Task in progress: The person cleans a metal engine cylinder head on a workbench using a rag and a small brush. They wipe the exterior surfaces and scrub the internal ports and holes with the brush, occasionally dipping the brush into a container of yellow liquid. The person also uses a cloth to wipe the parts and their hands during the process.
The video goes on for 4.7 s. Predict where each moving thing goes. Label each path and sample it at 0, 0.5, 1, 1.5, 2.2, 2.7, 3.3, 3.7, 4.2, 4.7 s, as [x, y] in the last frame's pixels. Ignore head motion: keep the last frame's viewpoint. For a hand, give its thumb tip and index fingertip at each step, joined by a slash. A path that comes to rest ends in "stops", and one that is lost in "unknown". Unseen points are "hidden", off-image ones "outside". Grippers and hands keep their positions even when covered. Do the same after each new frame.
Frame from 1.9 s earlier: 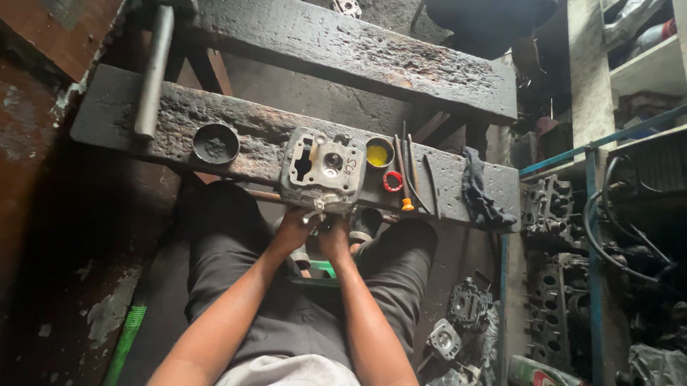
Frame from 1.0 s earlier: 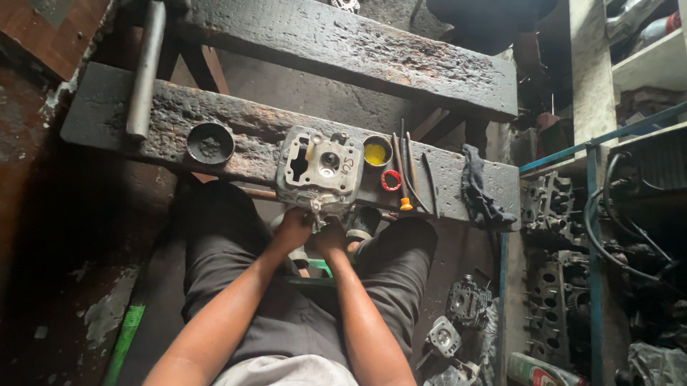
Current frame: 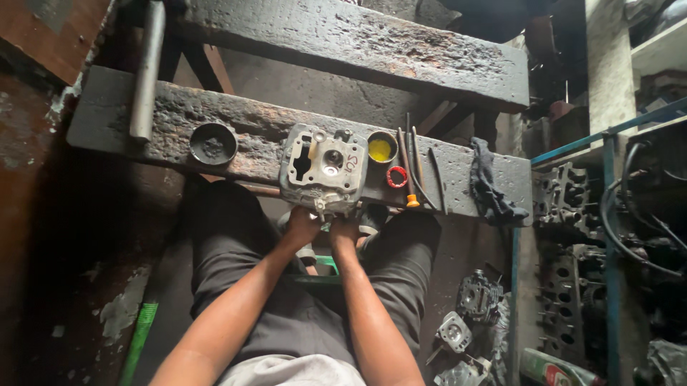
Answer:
small round-headed engine valve: [332, 170] [324, 165] [321, 170] [326, 177] [325, 175] [319, 173] [323, 171] [326, 178] [326, 176] [320, 179]
left hand: [324, 216]/[323, 208] [313, 211]/[314, 209] [304, 221]/[316, 224] [305, 232]/[313, 230] [311, 203]/[317, 202] [306, 212]/[313, 211] [305, 229]/[313, 230] [307, 232]/[315, 231] stops
right hand: [339, 214]/[343, 214] [303, 212]/[306, 205] [313, 200]/[314, 194] [325, 193]/[324, 189] [301, 218]/[303, 211] [306, 209]/[308, 202] [314, 205]/[309, 202] [330, 199]/[322, 197] [340, 188]/[332, 186] [336, 195]/[329, 192]

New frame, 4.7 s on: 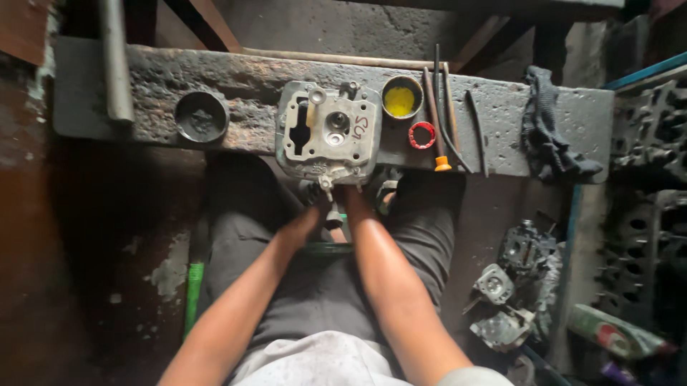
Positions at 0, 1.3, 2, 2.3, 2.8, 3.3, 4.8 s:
small round-headed engine valve: [334, 137] [342, 137] [333, 136] [341, 136] [347, 134] [346, 131] [341, 131]
left hand: [324, 201]/[332, 198] [326, 196]/[336, 192] [325, 174]/[331, 174] [324, 204]/[334, 204] [328, 202]/[336, 201] [322, 194]/[335, 192] [323, 177]/[333, 172]
right hand: [353, 153]/[347, 150] [358, 148]/[354, 144] [332, 169]/[330, 163] [358, 144]/[355, 141] [361, 155]/[358, 150] [353, 153]/[351, 149] [329, 175]/[327, 170]

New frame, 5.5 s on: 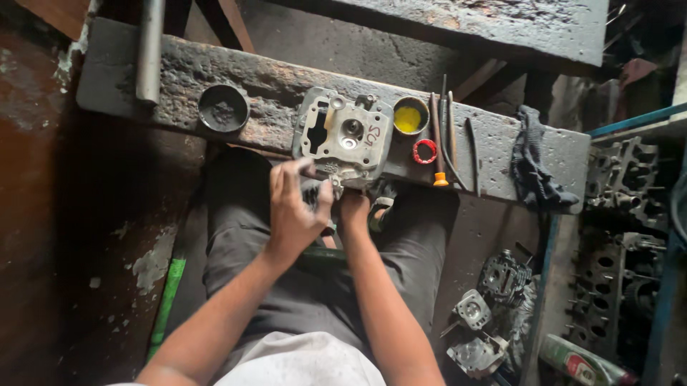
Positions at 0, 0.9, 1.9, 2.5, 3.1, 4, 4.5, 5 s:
left hand: [325, 185]/[309, 161] [352, 185]/[328, 127] [372, 177]/[348, 112] [378, 176]/[350, 108] [371, 175]/[340, 100] [350, 200]/[319, 140] [374, 202]/[342, 140] [539, 204]/[551, 172]
right hand: [345, 186]/[342, 181] [333, 189]/[330, 184] [332, 195]/[333, 179] [327, 191]/[333, 177] [335, 199]/[333, 194] [339, 195]/[332, 185] [348, 186]/[336, 174] [338, 196]/[333, 187]

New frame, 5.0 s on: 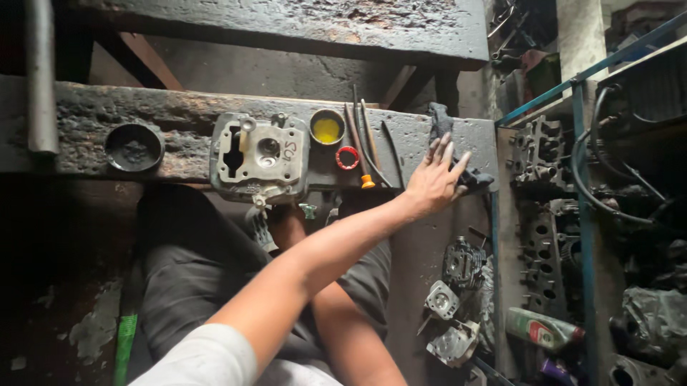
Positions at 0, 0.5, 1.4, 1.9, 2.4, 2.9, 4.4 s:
dark gray rag: [451, 152] [486, 107] [194, 127] [198, 131] stops
small round-headed engine valve: [266, 161] [267, 159] [286, 155] [294, 158] [281, 158] [286, 159] [296, 165]
left hand: [460, 185]/[463, 154] [438, 92]/[441, 75] [183, 141]/[170, 125] [279, 190]/[285, 191] [270, 194]/[277, 194] [271, 211]/[279, 211] [280, 217]/[288, 219]
right hand: [276, 212]/[270, 204] [273, 214]/[269, 206] [275, 208]/[284, 203] [279, 211]/[283, 201] [264, 217]/[268, 208] [283, 195]/[285, 189] [297, 183]/[295, 179]

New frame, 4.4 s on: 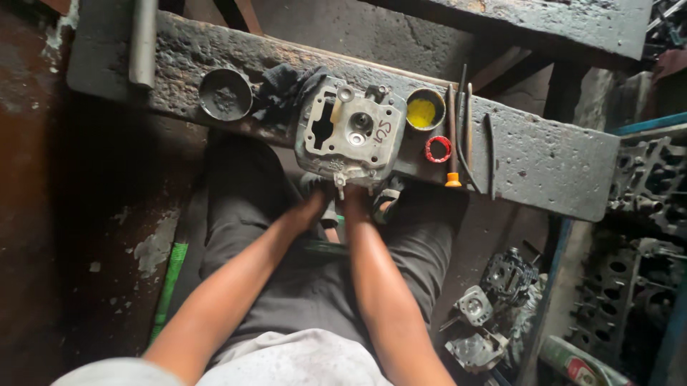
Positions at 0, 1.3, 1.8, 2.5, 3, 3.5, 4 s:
left hand: [332, 190]/[337, 192] [331, 195]/[337, 196] [336, 183]/[343, 180] [335, 190]/[332, 177] [342, 182]/[340, 163] [349, 185]/[342, 166] [347, 186]/[344, 170]
right hand: [355, 157]/[351, 152] [366, 151]/[359, 147] [362, 159]/[357, 153] [368, 181]/[365, 172] [423, 148]/[433, 130] [412, 136]/[434, 89] [413, 137]/[437, 71]

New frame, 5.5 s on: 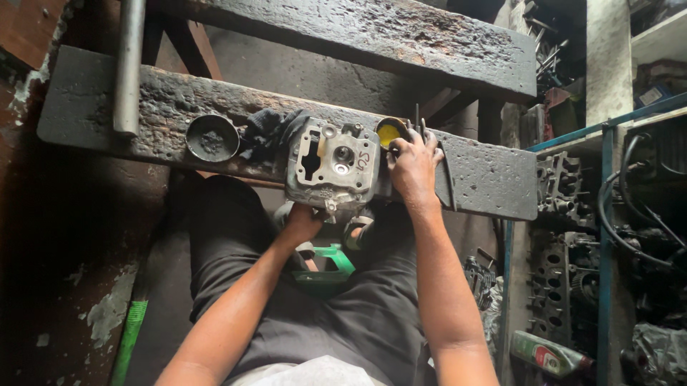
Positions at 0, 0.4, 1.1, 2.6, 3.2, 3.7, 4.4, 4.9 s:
dark gray rag: [270, 134] [270, 134] [270, 134] [270, 134] [270, 134] [270, 134] [257, 125] [267, 132]
left hand: [325, 212]/[323, 200] [321, 214]/[326, 200] [318, 214]/[321, 196] [316, 217]/[321, 198] [316, 219]/[324, 196] [323, 211]/[322, 194] [329, 203]/[325, 188] [294, 219]/[291, 211]
right hand: [389, 157]/[393, 146] [387, 156]/[393, 142] [361, 196]/[347, 176] [344, 200]/[345, 172] [345, 198]/[357, 166] [319, 172]/[336, 133] [264, 127]/[266, 131] [279, 219]/[273, 196]

